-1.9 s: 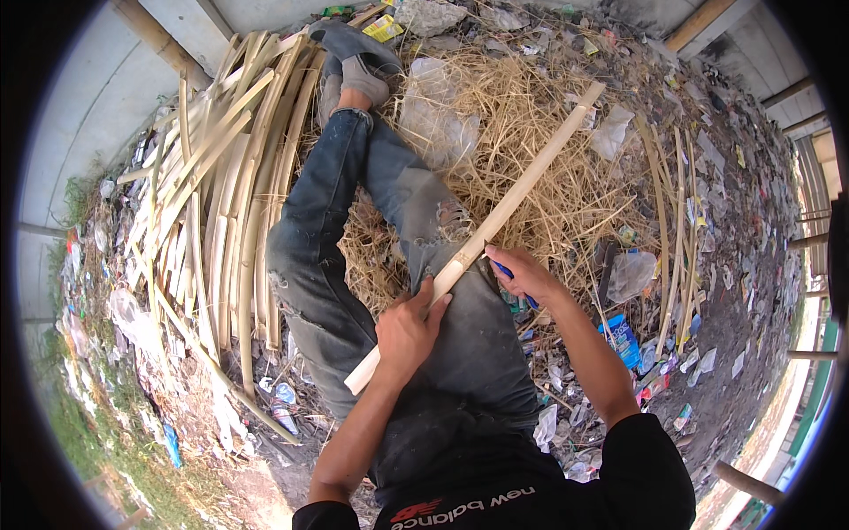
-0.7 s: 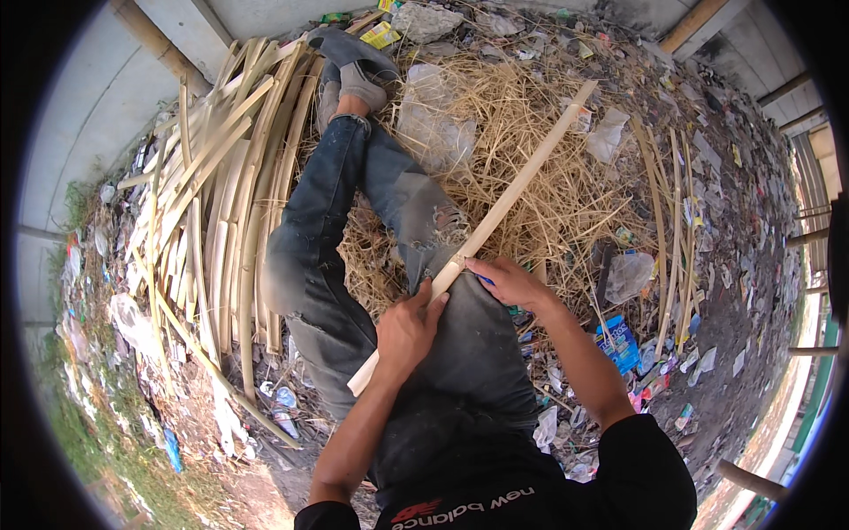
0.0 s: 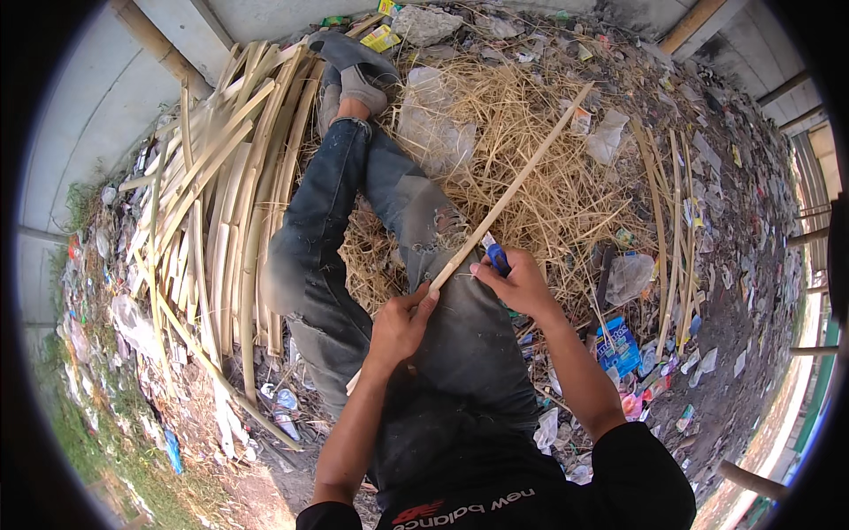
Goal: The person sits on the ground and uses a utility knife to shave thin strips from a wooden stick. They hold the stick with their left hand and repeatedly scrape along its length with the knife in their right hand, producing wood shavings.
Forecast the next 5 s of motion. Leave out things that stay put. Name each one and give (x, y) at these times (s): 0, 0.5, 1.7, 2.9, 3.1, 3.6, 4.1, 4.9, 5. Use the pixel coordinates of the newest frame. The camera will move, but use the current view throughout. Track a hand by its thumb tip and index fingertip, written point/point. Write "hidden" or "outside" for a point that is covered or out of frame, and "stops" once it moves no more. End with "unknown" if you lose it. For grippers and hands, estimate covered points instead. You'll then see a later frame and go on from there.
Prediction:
flat bamboo stick: (475, 238) (471, 265) (478, 262) (472, 271) (459, 279) (464, 275) (442, 291) (448, 283) (448, 282)
blue utility knife: (497, 257) (492, 259) (491, 277) (458, 309) (518, 241) (487, 278) (478, 286) (463, 300) (464, 283)
left hand: (435, 295)/(424, 290) (421, 312)/(403, 309) (425, 328)/(411, 311) (407, 342)/(398, 330) (397, 352)/(388, 342) (368, 371)/(359, 360) (307, 428)/(305, 424) (352, 399)/(346, 397) (352, 398)/(346, 395)
right hand: (474, 271)/(485, 275) (465, 266)/(485, 272) (480, 278)/(494, 285) (459, 304)/(481, 307) (495, 254)/(509, 262) (482, 283)/(498, 285) (599, 202)/(600, 220) (459, 306)/(484, 305) (464, 286)/(486, 288)

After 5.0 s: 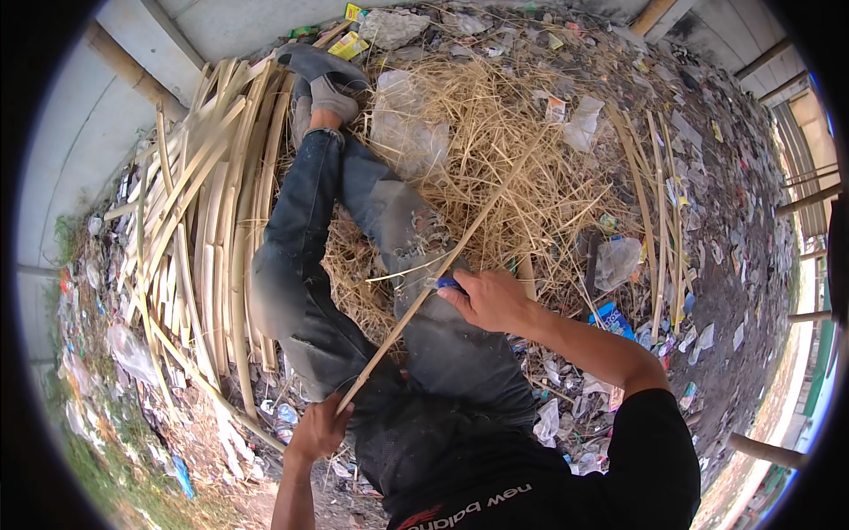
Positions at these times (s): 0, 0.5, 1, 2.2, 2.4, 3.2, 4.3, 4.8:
flat bamboo stick: (432, 284) (429, 282) (420, 286) (424, 280) (415, 290) (403, 293) (421, 285) (429, 275)
blue utility knife: (447, 284) (511, 203) hidden hidden (549, 183) (504, 202) hidden hidden
left hand: (348, 407)/(342, 405) (332, 412)/(325, 412) (288, 431)/(285, 431) (289, 427)/(284, 429) (293, 430)/(286, 433) (287, 423)/(278, 423) (325, 417)/(315, 431) (378, 374)/(358, 391)
right hand: (447, 286)/(470, 286) (488, 216)/(501, 232) (572, 165)/(574, 190) (565, 159)/(566, 190) (545, 177)/(546, 196) (498, 192)/(505, 207) (476, 220)/(487, 244) (452, 248)/(462, 264)

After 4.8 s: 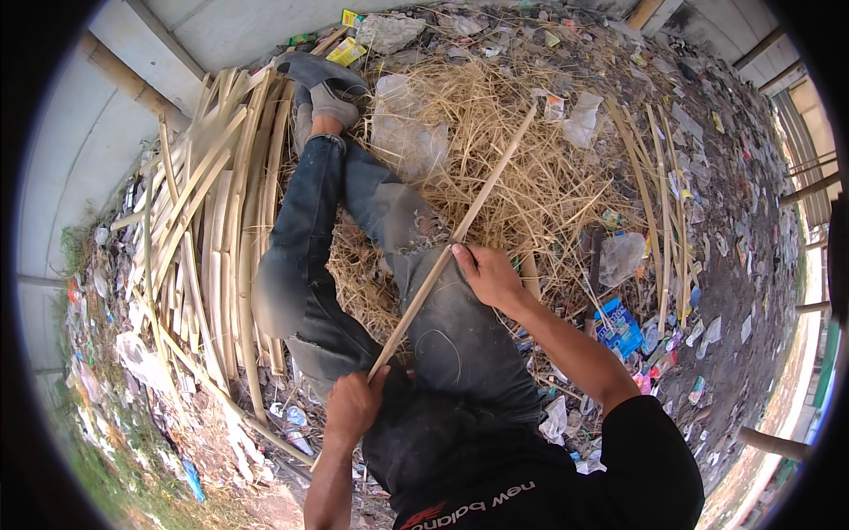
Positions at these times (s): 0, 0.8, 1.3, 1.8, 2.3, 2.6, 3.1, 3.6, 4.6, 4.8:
flat bamboo stick: (432, 276) (443, 250) (451, 245) (447, 241) (433, 268) (441, 258) (439, 260) (444, 249) (450, 241) (455, 232)
blue utility knife: hidden hidden (452, 281) (472, 237) (490, 197) (445, 270) (489, 201) (459, 238) (442, 275) (444, 283)
left hand: (384, 374)/(365, 391) (424, 313)/(403, 339) (430, 312)/(401, 330) (425, 305)/(400, 325) (390, 357)/(365, 371) (399, 346)/(376, 365) (398, 349)/(371, 362) (408, 333)/(382, 347) (425, 313)/(402, 331) (427, 308)/(405, 331)
right hand: (455, 248)/(465, 264) (434, 274)/(447, 283) (433, 266)/(457, 291) (436, 266)/(455, 286) (479, 199)/(483, 206) (443, 256)/(454, 263) (480, 195)/(486, 212) (452, 233)/(463, 246) (429, 277)/(445, 282) (423, 281)/(451, 294)

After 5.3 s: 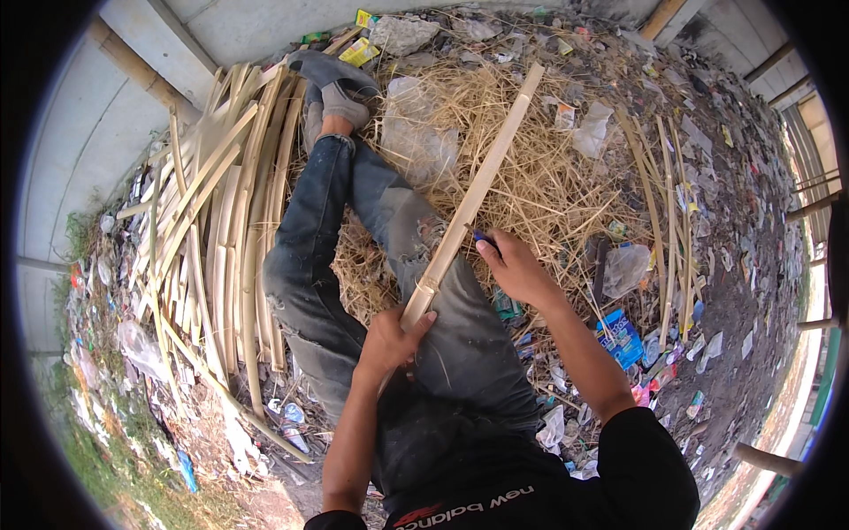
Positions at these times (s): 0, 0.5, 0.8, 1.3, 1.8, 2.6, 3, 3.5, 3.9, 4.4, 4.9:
flat bamboo stick: (454, 238) (451, 249) (450, 263) (422, 304) (400, 343) (414, 312) (423, 298) (431, 301) (432, 298) (411, 323) (410, 326)
blue utility knife: (486, 241) (445, 282) (449, 284) (450, 279) (490, 226) (503, 210) (459, 259) (472, 275) (480, 275) (524, 260) (524, 261)
left hand: (432, 314)/(411, 334) (432, 314)/(405, 318) (426, 330)/(402, 327) (356, 420)/(333, 415) (307, 466)/(292, 465) (321, 423)/(306, 418) (384, 313)/(377, 294) (421, 269)/(420, 261) (416, 269)/(416, 261) outside/(714, 435) unknown
right hand: (476, 243)/(486, 249) (435, 288)/(469, 299) (439, 290)/(472, 304) (440, 279)/(458, 290) (474, 227)/(498, 237) (480, 218)/(499, 203) (446, 261)/(451, 248) (453, 274)/(463, 259) (459, 270)/(468, 258) (497, 253)/(497, 252) (498, 256)/(499, 254)

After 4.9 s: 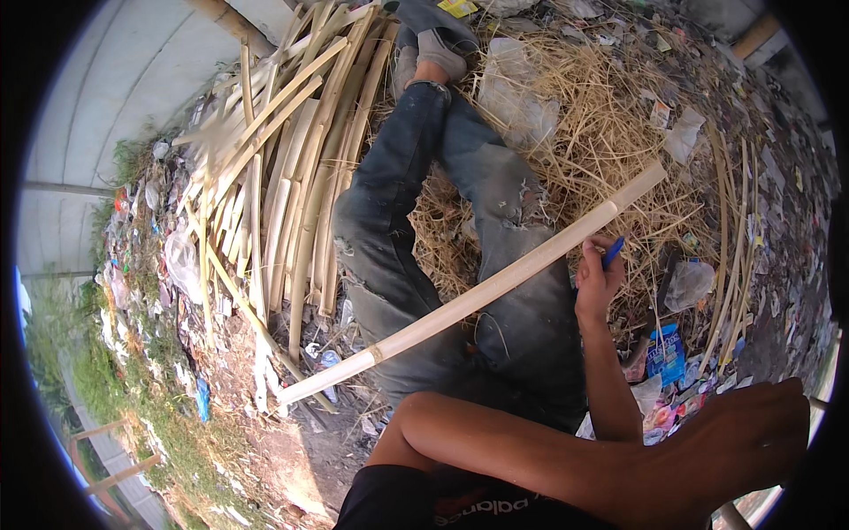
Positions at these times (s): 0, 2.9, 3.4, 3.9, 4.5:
flat bamboo stick: (483, 294) (489, 287) (515, 266) (509, 272) (500, 277)
blue utility knife: (612, 253) hidden (618, 255) (563, 257) (558, 243)

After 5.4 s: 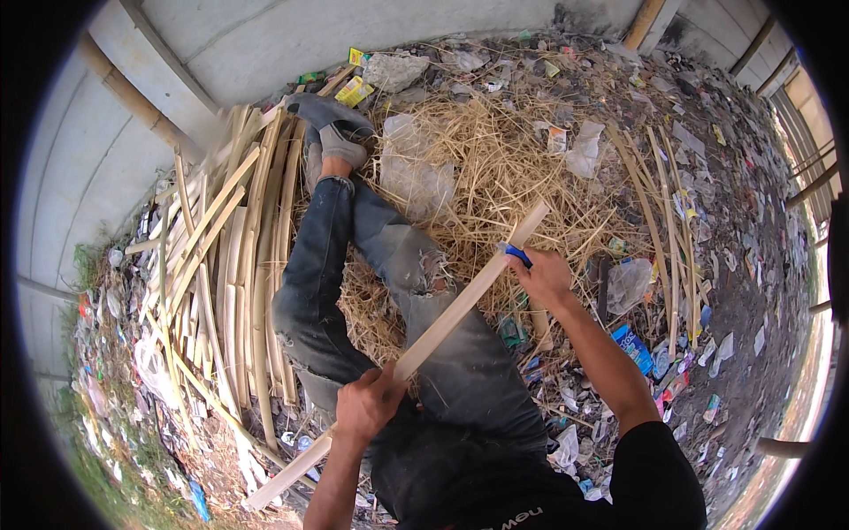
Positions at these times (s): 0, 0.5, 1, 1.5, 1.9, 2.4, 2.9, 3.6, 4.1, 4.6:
flat bamboo stick: (419, 351) (421, 349) (427, 342) (434, 338) (432, 340) (433, 347) (434, 345) (449, 324) (449, 321) (460, 307)
blue utility knife: (517, 254) (511, 249) (556, 230) (531, 248) (536, 236) (522, 270) (513, 279) (521, 253) (476, 300) (489, 279)
left hand: (404, 386)/(392, 361) (402, 388)/(390, 366) (399, 390)/(387, 366) (402, 382)/(393, 370) (403, 382)/(396, 374) (393, 390)/(388, 373) (334, 443)/(327, 443) (336, 439)/(331, 437) (365, 418)/(355, 423) (418, 368)/(404, 375)
right hand: (509, 261)/(523, 261) (501, 256)/(507, 239) (535, 214)/(534, 226) (510, 235)/(509, 249) (517, 222)/(517, 243) (494, 257)/(496, 257) (488, 278)/(496, 271) (515, 263)/(519, 275) (480, 297)/(490, 311) (481, 288)/(488, 301)

